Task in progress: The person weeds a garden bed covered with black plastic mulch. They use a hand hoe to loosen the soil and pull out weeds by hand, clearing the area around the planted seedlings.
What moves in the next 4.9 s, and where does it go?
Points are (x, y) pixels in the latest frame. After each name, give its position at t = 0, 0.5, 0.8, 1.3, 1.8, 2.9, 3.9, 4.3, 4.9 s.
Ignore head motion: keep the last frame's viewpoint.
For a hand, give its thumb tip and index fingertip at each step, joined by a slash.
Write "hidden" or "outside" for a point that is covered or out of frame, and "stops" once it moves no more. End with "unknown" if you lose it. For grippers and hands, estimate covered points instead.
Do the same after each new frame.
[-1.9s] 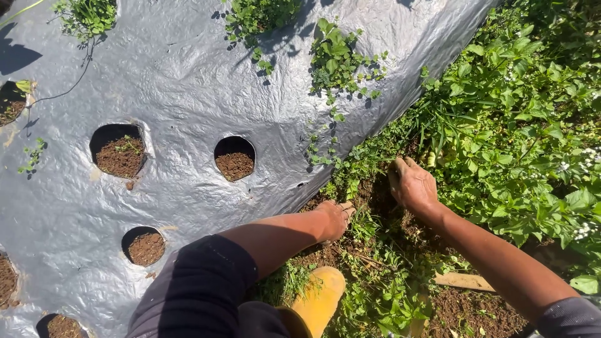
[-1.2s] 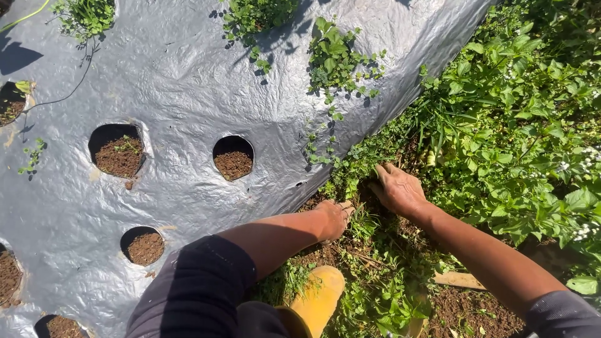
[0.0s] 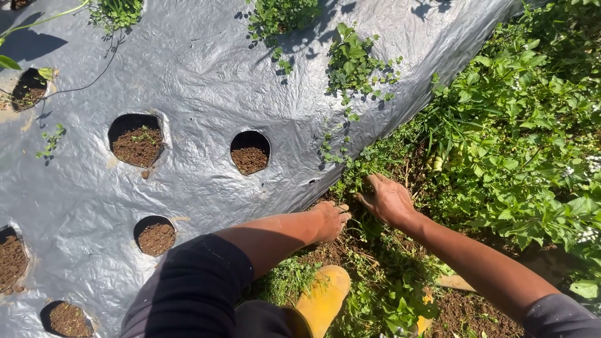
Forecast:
trailing small-leaved weed sprig: (334, 151) (334, 151) (334, 151) (334, 151) (334, 151) (334, 151) (341, 151) (345, 151) (357, 150)
left hand: (335, 228)/(337, 225) (322, 229)/(330, 227) (325, 228)/(330, 225) (325, 231)/(334, 226) (327, 228)/(333, 227) (326, 231)/(333, 228) (318, 229)/(331, 228) (329, 230)/(331, 230) (340, 184)/(342, 180)
right hand: (363, 193)/(369, 189) (364, 193)/(365, 183) (356, 198)/(360, 196) (356, 198)/(361, 192) (346, 198)/(355, 197) (357, 191)/(365, 184) (367, 166)/(369, 159) (376, 170)/(376, 170) (371, 163)/(375, 158)

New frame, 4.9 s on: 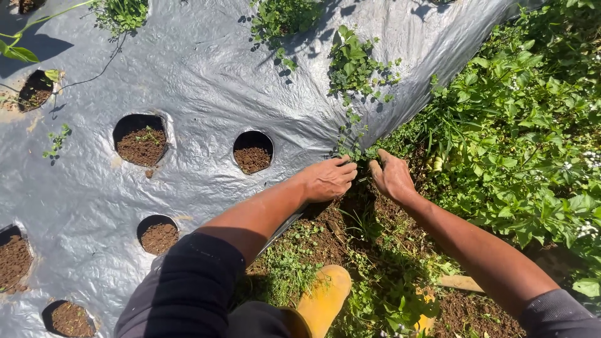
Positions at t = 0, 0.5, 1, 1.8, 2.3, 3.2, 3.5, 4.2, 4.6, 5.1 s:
trailing small-leaved weed sprig: (357, 151) (373, 226) hidden hidden hidden hidden hidden hidden hidden hidden
left hand: (340, 185)/(342, 181) (347, 180)/(347, 175) (355, 169)/(358, 162) (355, 168)/(369, 155) stops
right hand: (371, 164)/(375, 159) (389, 236)/(396, 233) (369, 161)/(374, 148) (371, 164)/(379, 158) (372, 200)/(378, 200) (377, 205)/(379, 207) (382, 187)/(382, 187) (379, 206)/(381, 205) (368, 191)/(368, 193) (367, 184)/(369, 184)

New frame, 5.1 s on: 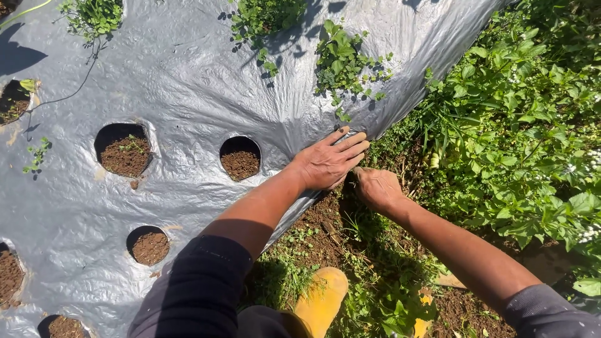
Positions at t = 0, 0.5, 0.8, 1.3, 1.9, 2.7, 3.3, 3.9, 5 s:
right hand: (363, 183)/(366, 183) (370, 187)/(373, 185) (372, 179)/(375, 175) (362, 165)/(368, 173) (350, 185)/(354, 177) (375, 168)/(377, 168) (379, 165)/(380, 161) (380, 159)/(379, 158) (377, 155)/(382, 154)

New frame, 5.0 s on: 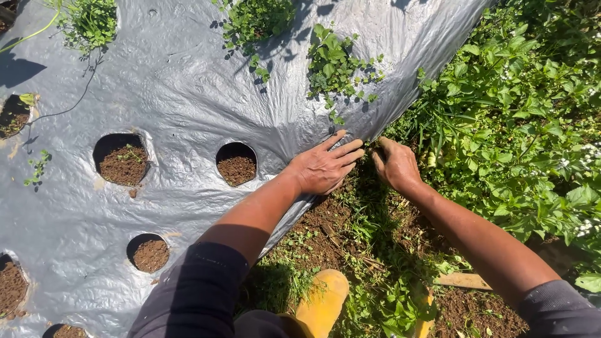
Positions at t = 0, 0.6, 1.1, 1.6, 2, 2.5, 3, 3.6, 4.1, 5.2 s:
right hand: (373, 155)/(378, 154) (367, 164)/(373, 158) (372, 163)/(385, 164) (391, 162)/(397, 164) (390, 154)/(393, 162) (384, 156)/(392, 159) (392, 161)/(403, 159) (400, 172)/(405, 166) (415, 172)/(413, 154) (375, 184)/(373, 173)

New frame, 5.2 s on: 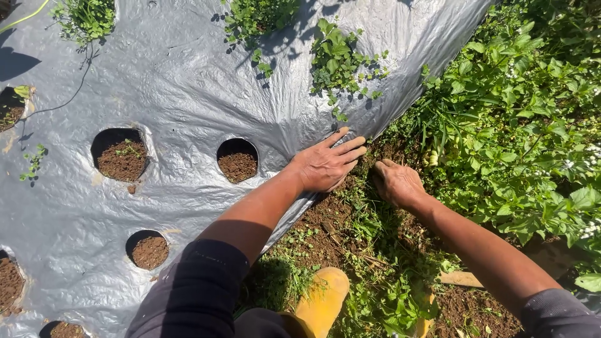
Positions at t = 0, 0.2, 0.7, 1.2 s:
right hand: (376, 181)/(373, 171) (371, 194)/(377, 190) (368, 208)/(369, 204) (380, 179)/(388, 173)

